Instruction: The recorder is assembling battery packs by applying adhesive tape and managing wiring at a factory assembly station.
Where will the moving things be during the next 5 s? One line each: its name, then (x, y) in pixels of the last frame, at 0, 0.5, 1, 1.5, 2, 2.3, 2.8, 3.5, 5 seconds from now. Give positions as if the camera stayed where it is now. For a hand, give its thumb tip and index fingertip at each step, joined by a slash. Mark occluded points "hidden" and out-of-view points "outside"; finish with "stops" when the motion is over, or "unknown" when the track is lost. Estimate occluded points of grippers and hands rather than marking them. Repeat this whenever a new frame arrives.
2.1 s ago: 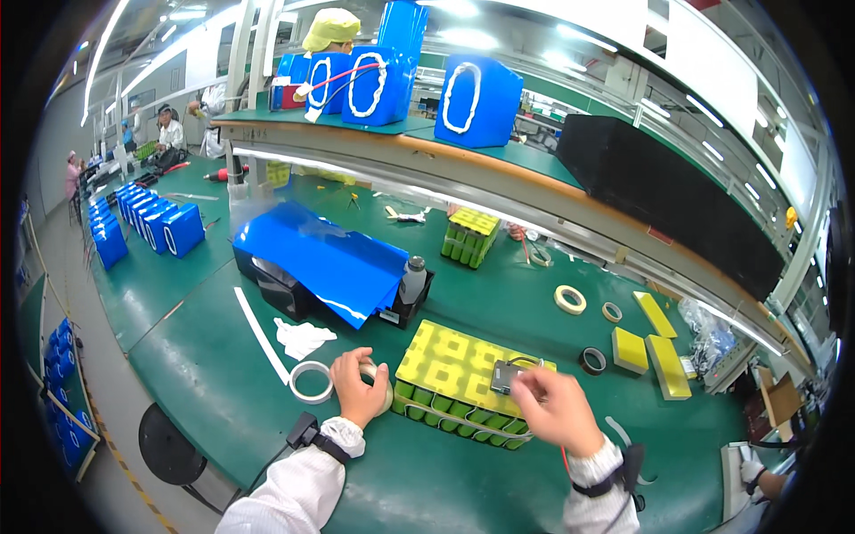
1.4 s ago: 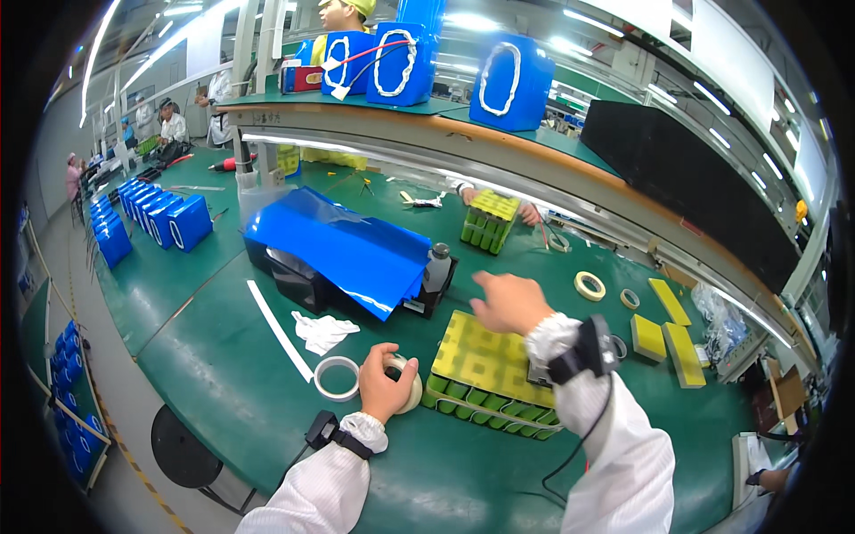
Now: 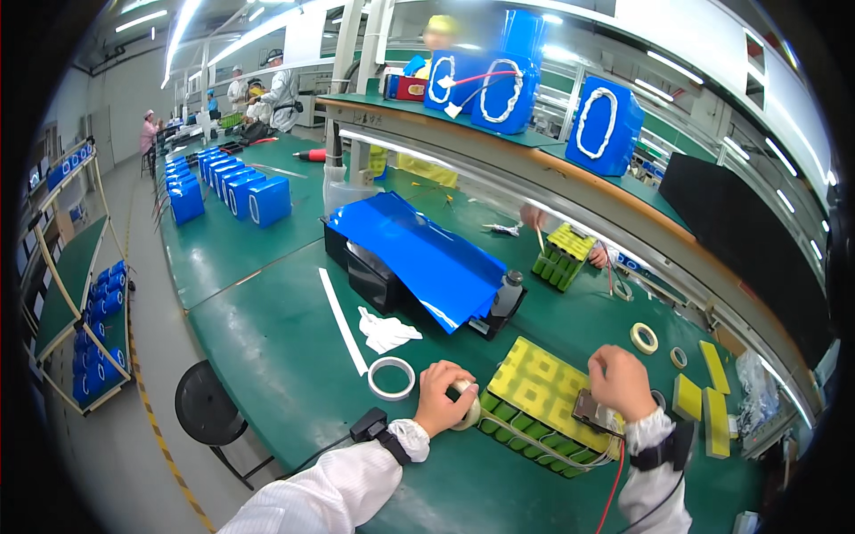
roll of translucent filament tape: (464, 407) (463, 401) (474, 400) (471, 391) (457, 390) (464, 444) (479, 501) (496, 484) (500, 485)
blade with tape-wrapped handle: hidden (521, 332) (530, 335) (544, 309) (575, 479) (548, 481) (498, 496) (521, 494) (540, 490)
left hand: (474, 388)/(470, 382) (469, 381)/(465, 379) (481, 382)/(475, 379) (490, 393)/(466, 377) (466, 407)/(453, 367) (469, 470)/(463, 405) (475, 528)/(480, 481) (490, 503)/(490, 490) (484, 513)/(492, 503)
right hand: (595, 365)/(598, 365) (543, 303)/(549, 304) (535, 349)/(539, 339) (546, 313)/(547, 307) (562, 477)/(559, 459) (543, 491)/(568, 459) (483, 508)/(495, 484) (511, 491)/(514, 492) (534, 479)/(532, 482)

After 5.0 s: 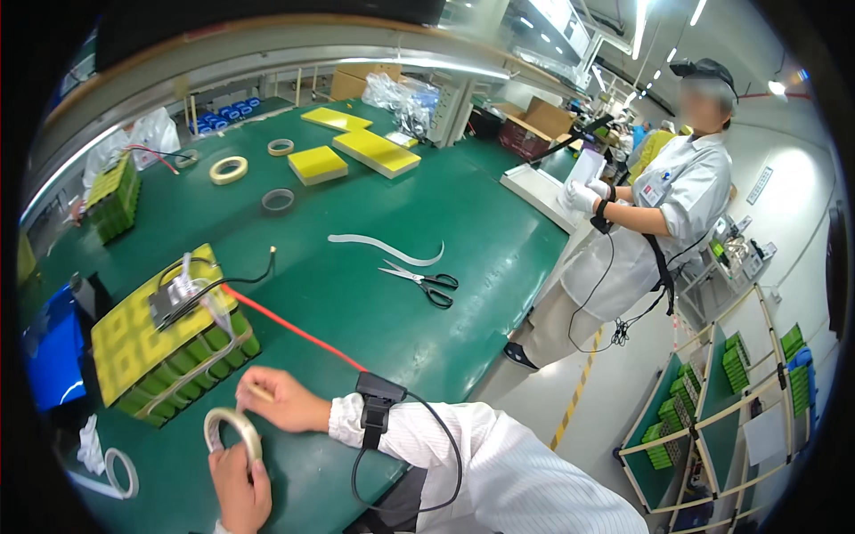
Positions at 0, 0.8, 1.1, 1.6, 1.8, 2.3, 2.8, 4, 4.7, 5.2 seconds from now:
roll of translucent filament tape: (232, 435) (270, 533) outside outside outside outside outside outside outside outside
blade with tape-wrapped handle: (259, 392) outside outside outside outside (309, 531) (307, 518) (309, 525) (305, 531) outside
left hand: (262, 466)/(254, 451) outside outside outside outside outside outside outside outside outside
right hand: (240, 396)/(244, 397) outside outside outside outside outside/(302, 533) (315, 533)/(311, 518) (316, 524)/(298, 526) (307, 525)/(295, 529) outside

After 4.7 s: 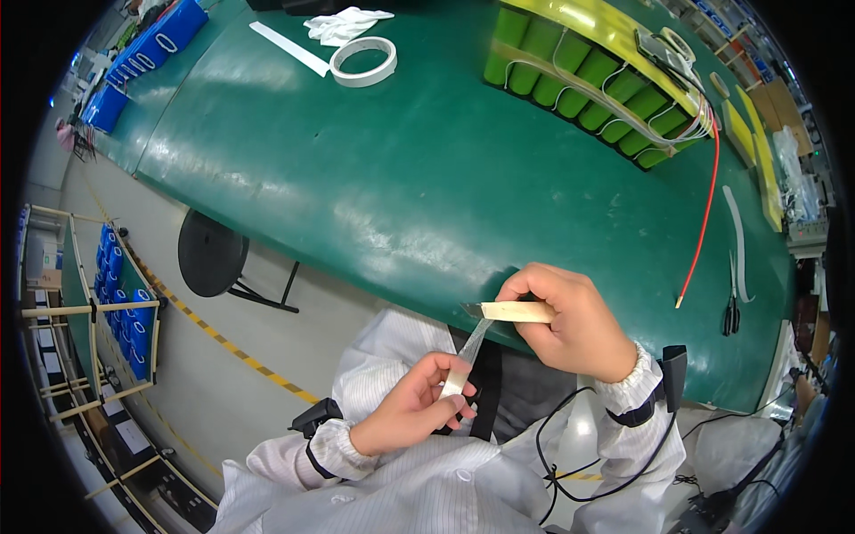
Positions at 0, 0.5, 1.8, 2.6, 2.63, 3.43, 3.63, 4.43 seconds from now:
roll of translucent filament tape: (454, 384) (426, 385) (438, 388) (458, 404) stops
blade with tape-wrapped handle: (514, 311) (448, 308) (473, 300) (523, 381) (526, 383) (498, 369) (498, 370) (503, 379)
left hand: (457, 401)/(469, 368) (437, 390)/(445, 366) (442, 386)/(450, 358) (469, 373)/(473, 373) (469, 372)/(474, 373) (467, 371)/(474, 373) (469, 373)/(472, 372) (467, 380)/(473, 379)
right hand: (523, 310)/(514, 300) (489, 312)/(476, 306) (489, 302)/(482, 285) (534, 387)/(531, 366) (528, 391)/(529, 368) (493, 384)/(524, 385) (496, 384)/(527, 384) (499, 397)/(529, 394)

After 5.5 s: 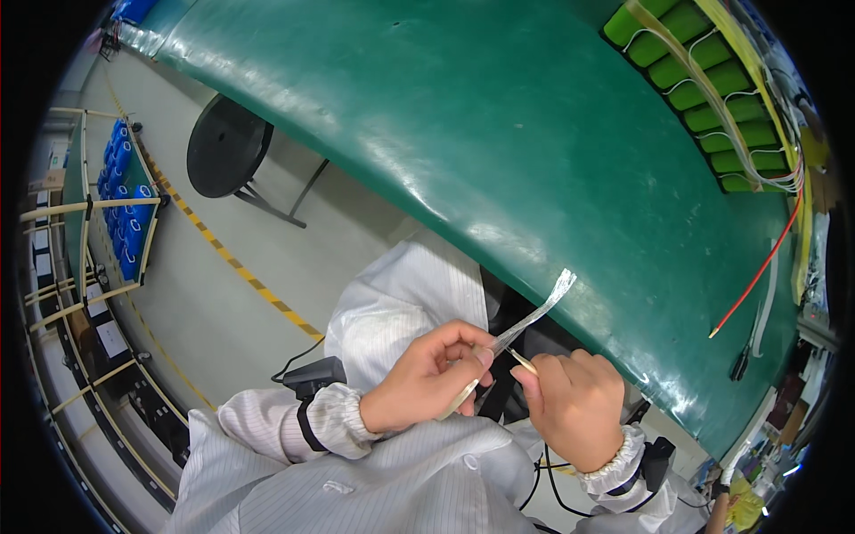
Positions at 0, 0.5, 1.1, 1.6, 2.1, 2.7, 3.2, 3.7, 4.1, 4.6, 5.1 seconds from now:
roll of translucent filament tape: (464, 390) (473, 366) (454, 351) (463, 349) (471, 347) (471, 354) (468, 362) (490, 355) (496, 344) (494, 347) (510, 334)
blade with tape-wrapped handle: (524, 362) (522, 375) (525, 389) (494, 338) (527, 370) (521, 348) (513, 363) (625, 354) (596, 289) (621, 287) (659, 324)
left hand: (488, 358)/(495, 346) (482, 364)/(472, 358) (481, 383)/(475, 367) (487, 371)/(480, 372) (483, 364)/(483, 377) (475, 368)/(475, 382) (472, 371)/(476, 389) (489, 383)/(492, 392) (501, 357)/(501, 374) (497, 369)/(493, 381) (501, 334)/(500, 370)
right hand: (517, 377)/(546, 382) (510, 384)/(534, 376) (539, 377)/(535, 350) (517, 327)/(517, 320) (524, 383)/(535, 361) (527, 379)/(535, 360) (518, 375)/(521, 361) (596, 350)/(607, 324) (574, 291)/(593, 284) (591, 284)/(604, 283) (623, 321)/(644, 285)

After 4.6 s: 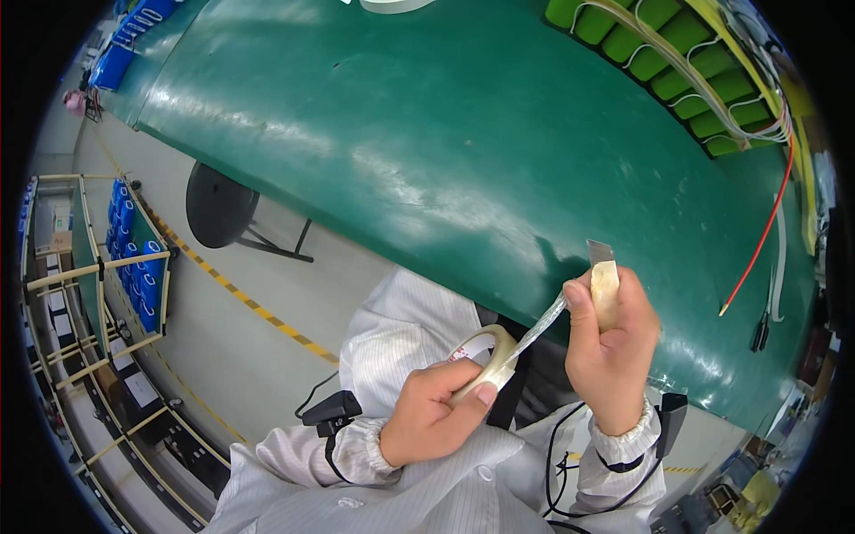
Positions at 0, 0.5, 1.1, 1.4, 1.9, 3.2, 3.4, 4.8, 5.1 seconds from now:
roll of translucent filament tape: (484, 362) (498, 347) (492, 355) (488, 359) (486, 356) (452, 361) (434, 358) (465, 410) (469, 399)
blade with tape-wrapped handle: (604, 284) (649, 318) (569, 318) (531, 367) (511, 358) (503, 383) (578, 407) (727, 369) (736, 371)
short strip of clear tape: hidden hidden hidden hidden hidden (520, 295) (524, 331) (722, 347) (722, 340)
left hand: (487, 384)/(489, 394) (488, 348)/(494, 383) (486, 362)/(492, 392) (490, 366)/(497, 388) (492, 366)/(499, 385) (442, 381)/(451, 391) (424, 373)/(434, 385) (448, 421)/(450, 427) (455, 405)/(457, 416)
right hand: (571, 287)/(586, 282) (610, 320)/(627, 279) (546, 324)/(557, 295) (533, 381)/(541, 358) (518, 372)/(526, 354) (520, 364)/(514, 333) (544, 372)/(562, 354) (724, 358)/(723, 354) (729, 361)/(730, 351)

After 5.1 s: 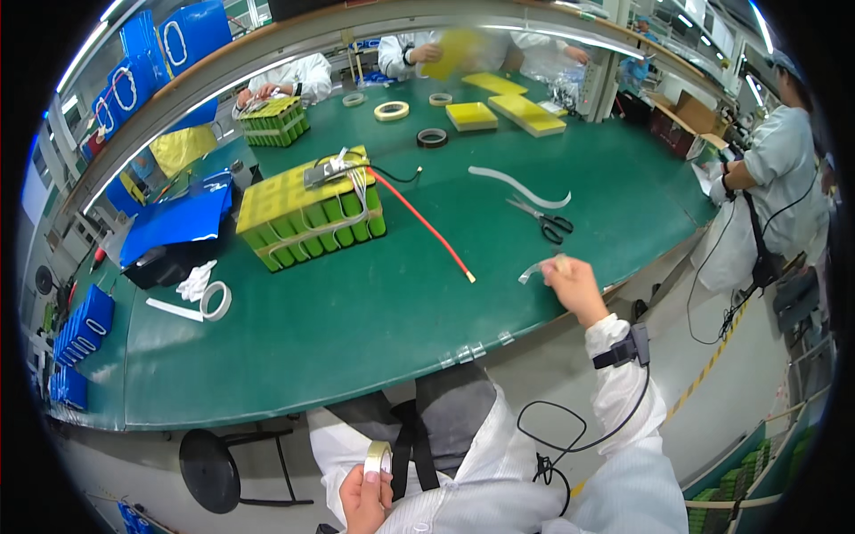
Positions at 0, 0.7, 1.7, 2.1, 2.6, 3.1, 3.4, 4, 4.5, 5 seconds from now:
roll of translucent filament tape: (378, 463) (372, 446) (376, 431) (342, 425) (383, 389) (386, 361) (359, 336) (292, 335) (289, 381) (289, 379)
blade with tape-wrapped handle: (562, 264) (519, 330) (409, 436) (408, 449) (416, 419) (406, 350) (372, 359) (298, 291) (314, 165) (310, 175)
left hand: (370, 471)/(386, 480) (390, 471)/(396, 455) (404, 460)/(387, 435) (369, 445)/(350, 420) (438, 446)/(374, 385) (400, 388)/(394, 360) (377, 357)/(372, 334) (303, 340)/(305, 329) (291, 370)/(297, 368) (293, 372)/(296, 367)
right hand: (547, 271)/(540, 268) (494, 331)/(482, 324) (394, 429)/(388, 418) (383, 443)/(380, 438) (389, 404)/(380, 395) (387, 340)/(371, 324) (355, 343)/(344, 328) (282, 294)/(261, 269) (304, 170)/(318, 176) (304, 178)/(318, 181)

